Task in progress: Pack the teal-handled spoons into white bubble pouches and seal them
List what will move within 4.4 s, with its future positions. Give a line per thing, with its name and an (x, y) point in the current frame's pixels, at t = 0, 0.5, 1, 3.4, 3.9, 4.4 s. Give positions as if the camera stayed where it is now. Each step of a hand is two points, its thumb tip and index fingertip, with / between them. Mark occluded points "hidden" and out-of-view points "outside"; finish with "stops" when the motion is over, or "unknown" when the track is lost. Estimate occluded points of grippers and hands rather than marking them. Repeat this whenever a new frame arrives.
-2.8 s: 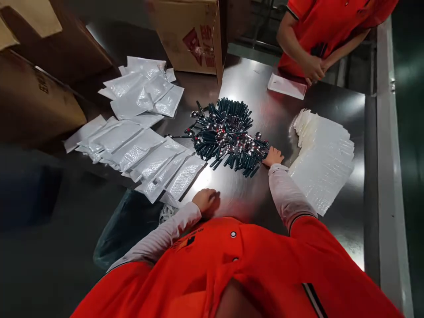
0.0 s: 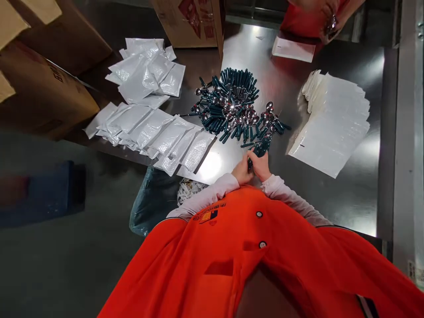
bunch of teal-handled spoons: (257, 154) (236, 164) (229, 145) (244, 164) (235, 162) (229, 154)
right hand: (247, 150)/(253, 148) (232, 175)/(239, 154) (259, 141)/(252, 141) (251, 158)/(251, 145) (245, 146)/(242, 146) (255, 146)/(252, 147)

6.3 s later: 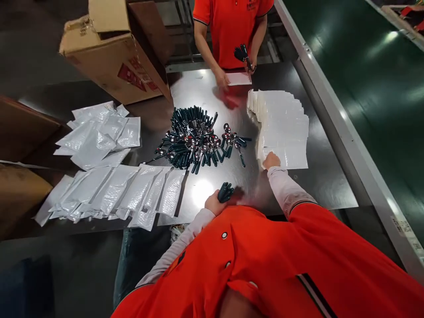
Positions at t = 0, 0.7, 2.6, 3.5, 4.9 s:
bunch of teal-handled spoons: (225, 193) (211, 191) hidden hidden hidden
white bubble pouch: (288, 157) (252, 184) (221, 198) (214, 194) (212, 196)
left hand: (227, 199)/(225, 192) (216, 191)/(215, 188) (213, 185)/(217, 179) (207, 184)/(208, 181) unknown
right hand: (268, 160)/(270, 157) (232, 188)/(232, 189) (203, 187)/(204, 186) (210, 186)/(211, 183) (202, 199)/(205, 198)

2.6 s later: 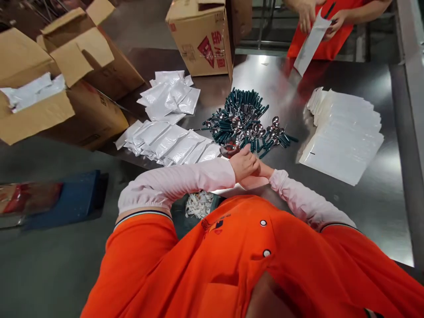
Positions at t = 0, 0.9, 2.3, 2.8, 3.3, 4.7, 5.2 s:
white bubble pouch: (248, 183) (241, 177) (239, 177) (244, 170) (250, 174) (200, 163) (200, 163)
left hand: (252, 164)/(257, 161) (245, 163)/(245, 161) unknown
right hand: (239, 165)/(239, 165) (246, 166)/(245, 165) (235, 175)/(237, 175) unknown

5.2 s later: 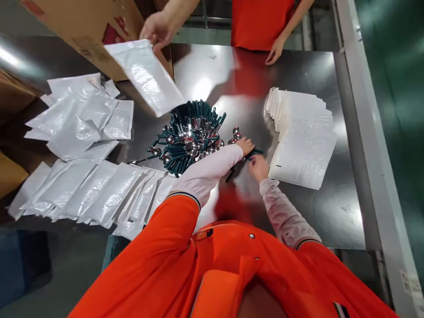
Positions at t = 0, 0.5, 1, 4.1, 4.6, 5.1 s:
bunch of teal-handled spoons: (246, 152) (243, 155) (242, 161) (215, 219) (214, 215) (182, 214)
left hand: (249, 148)/(253, 147) (245, 153)/(249, 153) (241, 163)/(250, 163) (224, 221)/(229, 220) (224, 218)/(224, 217) (196, 213)/(195, 212)
right hand: (252, 163)/(251, 158) (228, 174)/(235, 178) (245, 189)/(245, 190) unknown

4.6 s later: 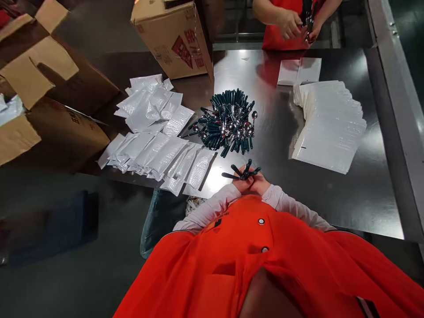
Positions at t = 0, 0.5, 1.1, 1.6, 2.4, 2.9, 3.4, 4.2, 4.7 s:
bunch of teal-handled spoons: (243, 173) (216, 172) (217, 162) (215, 162) (243, 160) (250, 158) (249, 162) (259, 158) (260, 157)
left hand: (251, 176)/(252, 175) (228, 172)/(227, 173) (228, 162)/(227, 166) (222, 152)/(225, 162) (240, 174)/(238, 170) (254, 178)/(248, 164) (251, 182)/(247, 177) (248, 177)/(249, 175) (247, 176)/(249, 177)

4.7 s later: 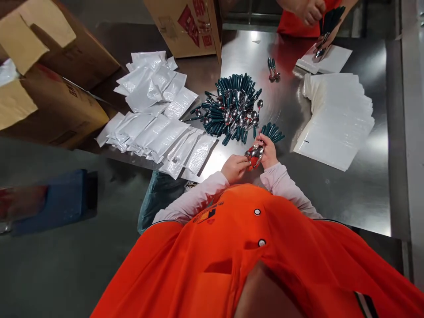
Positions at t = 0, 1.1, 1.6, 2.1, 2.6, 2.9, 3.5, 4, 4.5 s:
bunch of teal-handled spoons: (262, 145) (255, 148) (253, 156) (251, 162) (250, 158) (246, 158) (237, 162) (233, 161) (220, 139)
white bubble pouch: (322, 149) (322, 149) (322, 149) (322, 149) (322, 149) (328, 152) (275, 167) (275, 160) (256, 171)
left hand: (247, 163)/(249, 165) (251, 172)/(254, 150) (245, 172)/(247, 169) (249, 174)/(247, 174) (251, 168)/(251, 166) (247, 167)/(253, 157) (242, 163)/(240, 161) (243, 163)/(242, 158) (244, 152)/(256, 142)
right hand: (257, 132)/(260, 135) (245, 144)/(250, 145) (270, 142)/(258, 130) (246, 166)/(251, 142) (283, 134)/(278, 133) (304, 148)/(314, 142) (256, 162)/(253, 163) (246, 162)/(246, 163) (236, 161)/(235, 156)

